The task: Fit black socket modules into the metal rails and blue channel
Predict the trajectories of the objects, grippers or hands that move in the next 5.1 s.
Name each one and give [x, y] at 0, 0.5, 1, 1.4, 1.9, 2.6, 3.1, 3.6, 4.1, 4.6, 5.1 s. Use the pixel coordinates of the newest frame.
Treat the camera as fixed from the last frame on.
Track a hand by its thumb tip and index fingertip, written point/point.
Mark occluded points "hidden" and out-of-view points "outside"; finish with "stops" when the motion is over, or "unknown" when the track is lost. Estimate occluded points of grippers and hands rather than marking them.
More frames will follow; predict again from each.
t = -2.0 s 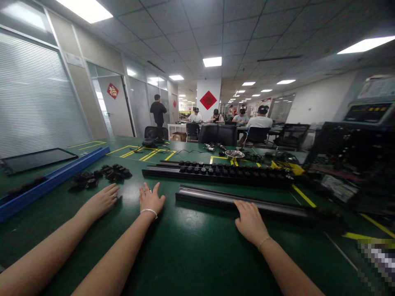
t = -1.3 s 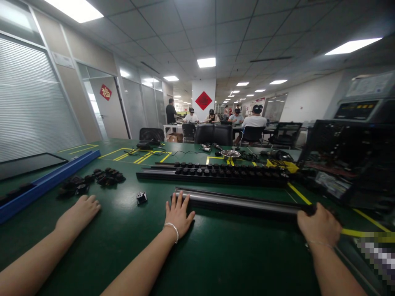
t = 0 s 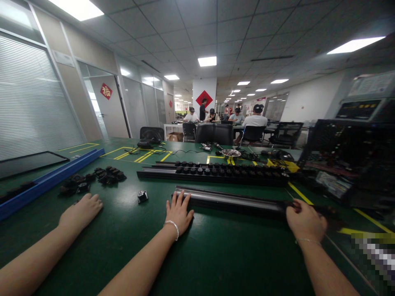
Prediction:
black socket module: [292, 206] [282, 205] [273, 204] [263, 203] [254, 201] [242, 199] [230, 197] [223, 196] [221, 196] [220, 196] [213, 194]
right hand: [293, 207]/[292, 201] [288, 207]/[285, 200] [282, 206]/[277, 199] [274, 205]/[269, 199] [265, 205]/[259, 199] [254, 208]/[246, 198] [243, 212]/[233, 198] [235, 216]/[226, 198] [236, 216]/[225, 198] [243, 215]/[234, 198] [243, 215]/[234, 198]

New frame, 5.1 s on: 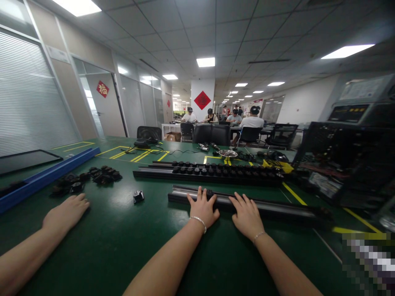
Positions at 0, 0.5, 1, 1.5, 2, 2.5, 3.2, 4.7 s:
black socket module: [209, 194] [200, 192] [189, 191] [182, 191] [176, 190] [172, 190] [166, 189] [144, 194]
left hand: [219, 211]/[216, 196] [209, 208]/[206, 194] [196, 204]/[195, 192] [189, 202]/[188, 191] [185, 198]/[182, 190] [181, 196]/[178, 189] [175, 194]/[172, 188] [184, 210]/[184, 193]

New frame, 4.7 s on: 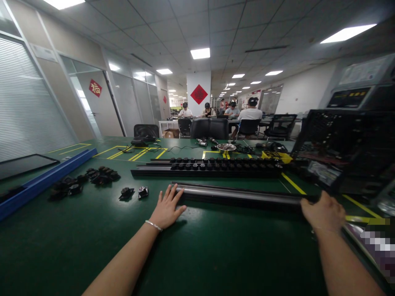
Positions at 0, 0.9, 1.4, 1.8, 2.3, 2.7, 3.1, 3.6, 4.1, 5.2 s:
black socket module: [314, 199] [298, 197] [291, 195] [284, 194] [270, 196] [264, 195] [255, 194] [239, 192] [229, 192] [215, 191]
right hand: [309, 196]/[327, 192] [290, 193]/[301, 190] [283, 192]/[289, 190] [280, 192]/[284, 189] [275, 192]/[275, 190] [272, 193]/[269, 191] [263, 193]/[260, 192] [248, 196]/[245, 197] [239, 198]/[233, 197] [225, 198]/[220, 199]

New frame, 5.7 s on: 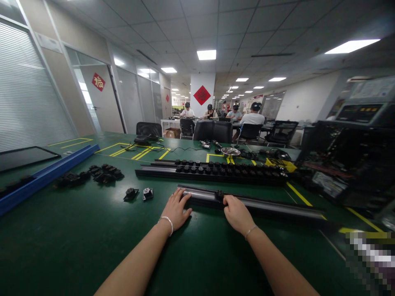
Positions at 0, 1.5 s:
black socket module: [219, 196] [192, 190]
left hand: [189, 210]/[190, 195] [195, 191]/[189, 190]
right hand: [229, 207]/[224, 206] [206, 209]/[197, 207]

